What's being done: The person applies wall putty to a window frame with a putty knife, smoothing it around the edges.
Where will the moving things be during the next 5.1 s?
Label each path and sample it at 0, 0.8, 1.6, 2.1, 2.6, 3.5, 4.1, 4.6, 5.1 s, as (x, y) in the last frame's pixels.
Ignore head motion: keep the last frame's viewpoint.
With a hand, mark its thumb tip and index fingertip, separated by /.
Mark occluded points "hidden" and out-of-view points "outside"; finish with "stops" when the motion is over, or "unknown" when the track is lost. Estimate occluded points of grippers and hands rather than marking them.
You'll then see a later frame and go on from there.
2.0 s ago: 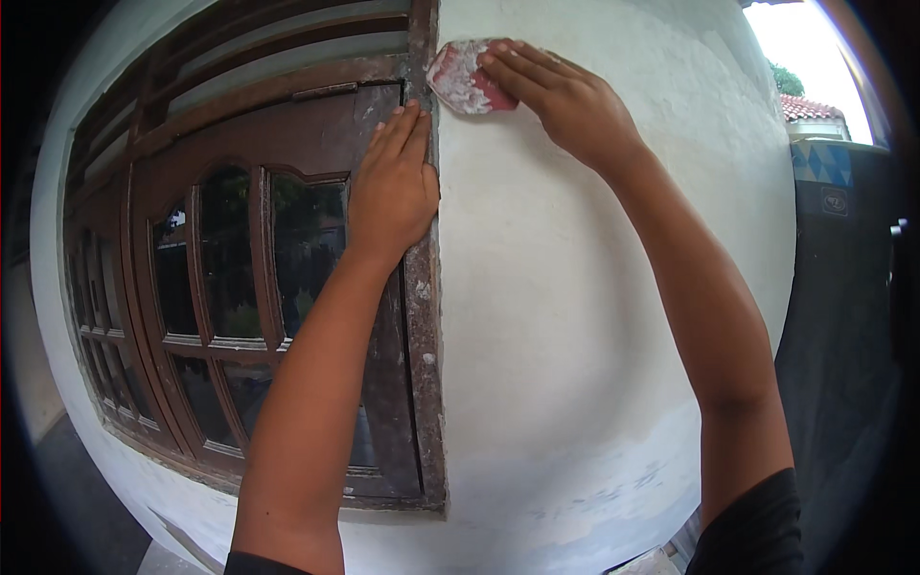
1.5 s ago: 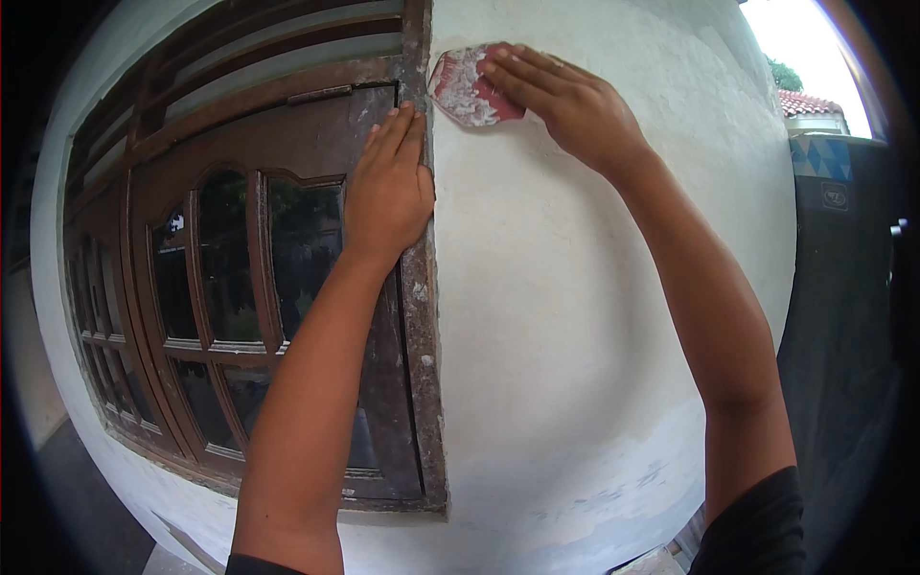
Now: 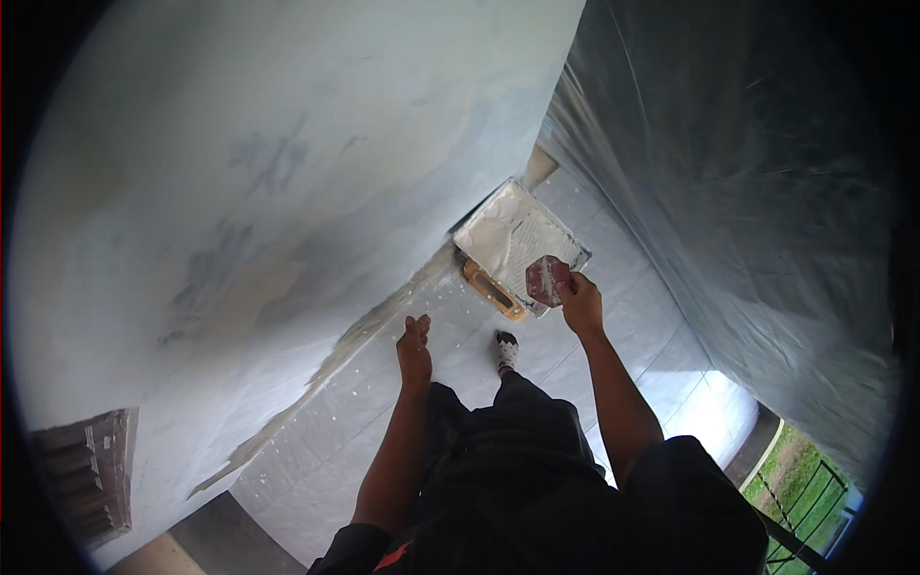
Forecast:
red plastic putty scraper: (549, 282) (508, 285) (517, 286) (514, 271) (514, 275) (513, 271) stops
left hand: (407, 318)/(425, 316) (463, 302)/(495, 302) (453, 306)/(484, 306) (459, 296)/(490, 297) stops
right hand: (559, 284)/(562, 279) (511, 301)/(511, 284) (524, 292)/(524, 296) (525, 268)/(525, 264) (523, 269)/(522, 263) (523, 271)/(523, 265) (522, 269)/(518, 262) stops

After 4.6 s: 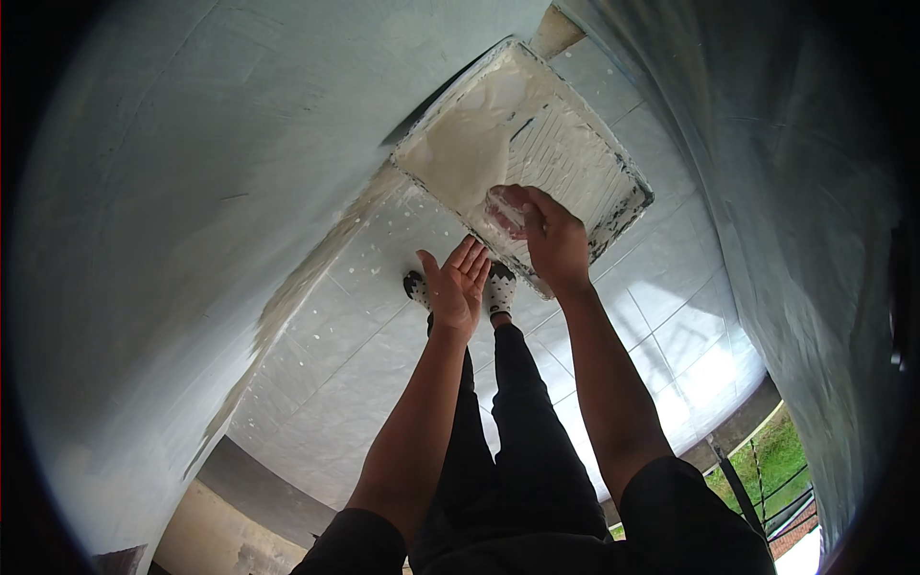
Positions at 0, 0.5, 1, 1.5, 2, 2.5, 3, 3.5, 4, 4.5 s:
red plastic putty scraper: (510, 211) (510, 203) (516, 201) (511, 213) (507, 214) (527, 220) (584, 243) (548, 208) hidden hidden
left hand: (415, 250)/(473, 238) (414, 250)/(473, 237) (414, 248)/(473, 236) (413, 247)/(474, 236) (413, 247)/(473, 236) (413, 251)/(472, 239) (389, 306)/(460, 276) (222, 400)/(303, 318) unknown
right hand: (529, 206)/(525, 188) (531, 202)/(526, 186) (537, 198)/(536, 183) (530, 206)/(529, 191) (525, 205)/(524, 194) (551, 213)/(543, 206) (606, 271)/(586, 239) (669, 190)/(568, 155) unknown

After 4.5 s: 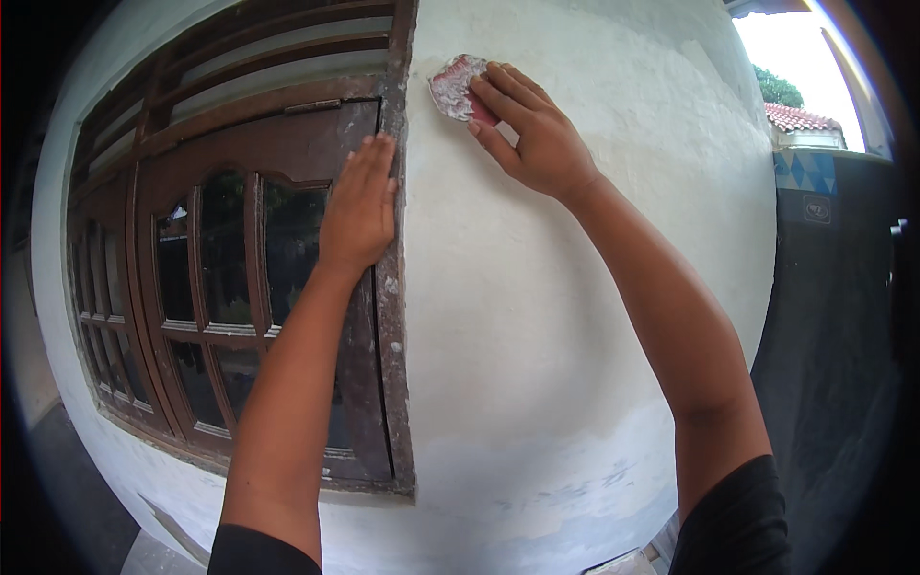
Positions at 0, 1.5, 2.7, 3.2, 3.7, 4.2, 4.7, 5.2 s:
red plastic putty scraper: (469, 92) (462, 75) (469, 102) (458, 110) (473, 108) (450, 65) (475, 65) (479, 71)
right hand: (475, 121)/(481, 81) (473, 102)/(468, 67) (486, 134)/(479, 100) (481, 140)/(470, 105) (492, 142)/(478, 105) (466, 48)/(476, 50) (492, 50)/(498, 57) (492, 58)/(497, 68)

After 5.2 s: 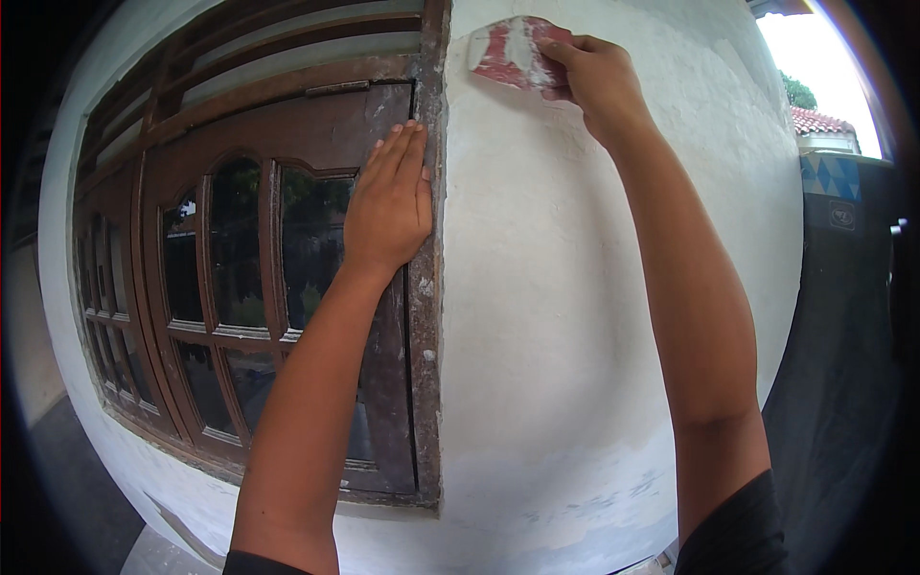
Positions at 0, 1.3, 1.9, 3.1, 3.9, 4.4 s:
red plastic putty scraper: (522, 56) (513, 40) (547, 45) (533, 62) (534, 26) (508, 161)
right hand: (538, 43)/(540, 55) (543, 30)/(548, 44) (567, 34)/(567, 44) (554, 50)/(559, 61) (568, 59)/(558, 37) (551, 186)/(542, 165)

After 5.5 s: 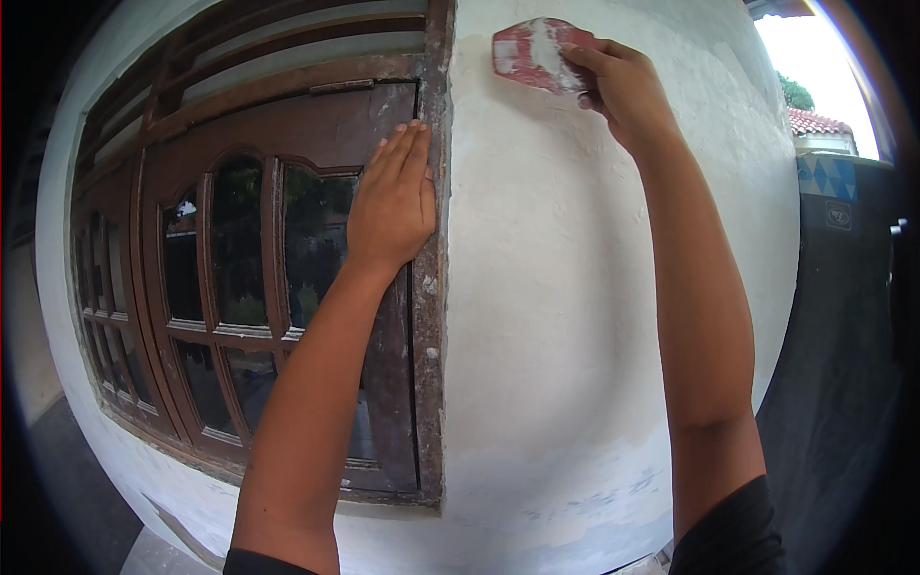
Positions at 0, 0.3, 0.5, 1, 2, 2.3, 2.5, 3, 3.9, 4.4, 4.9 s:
red plastic putty scraper: (543, 55) (591, 68) (523, 76) (565, 77) (570, 58) (524, 57) (529, 38) (541, 80) (669, 445) (630, 565) outside
left hand: (422, 169)/(424, 128) (422, 168)/(424, 129) (419, 171)/(420, 130) (419, 168)/(422, 127) (422, 165)/(425, 125) (423, 166)/(426, 126) (418, 166)/(421, 126) (419, 166)/(422, 125) (424, 297)/(407, 248) outside/(554, 574) outside
right hand: (573, 49)/(572, 57) (601, 65)/(602, 71) (540, 70)/(549, 72) (582, 72)/(589, 79) (584, 55)/(587, 62) (539, 46)/(547, 53) (550, 25)/(549, 41) (560, 71)/(567, 80) (687, 446)/(678, 432) (645, 566)/(639, 559) outside

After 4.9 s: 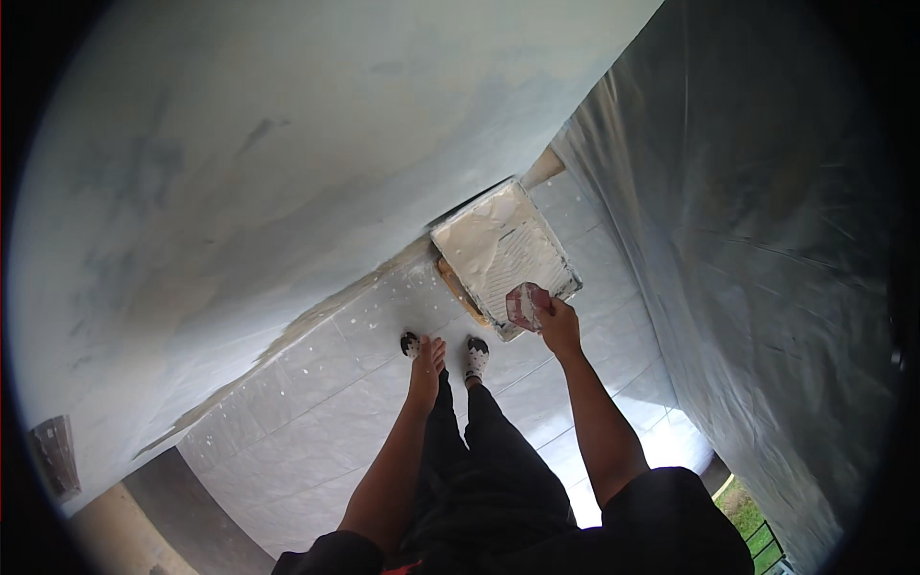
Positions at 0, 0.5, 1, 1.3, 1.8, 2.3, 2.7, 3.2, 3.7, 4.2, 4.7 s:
red plastic putty scraper: (528, 306) (484, 283) (516, 272) (490, 293) (526, 247) (533, 252) (517, 253) (538, 234) (503, 272) (508, 282) (509, 301)
left hand: (419, 336)/(438, 339) (433, 295)/(459, 302) (432, 297)/(462, 303) unknown
right hand: (535, 311)/(538, 307) (495, 280)/(495, 279) (525, 270)/(526, 268) (502, 291)/(502, 288) (528, 259)/(528, 252) (537, 263)/(530, 254) (526, 264)/(522, 255) (541, 247)/(537, 237) (513, 282)/(510, 275) (516, 294)/(510, 285) (514, 312)/(511, 305)

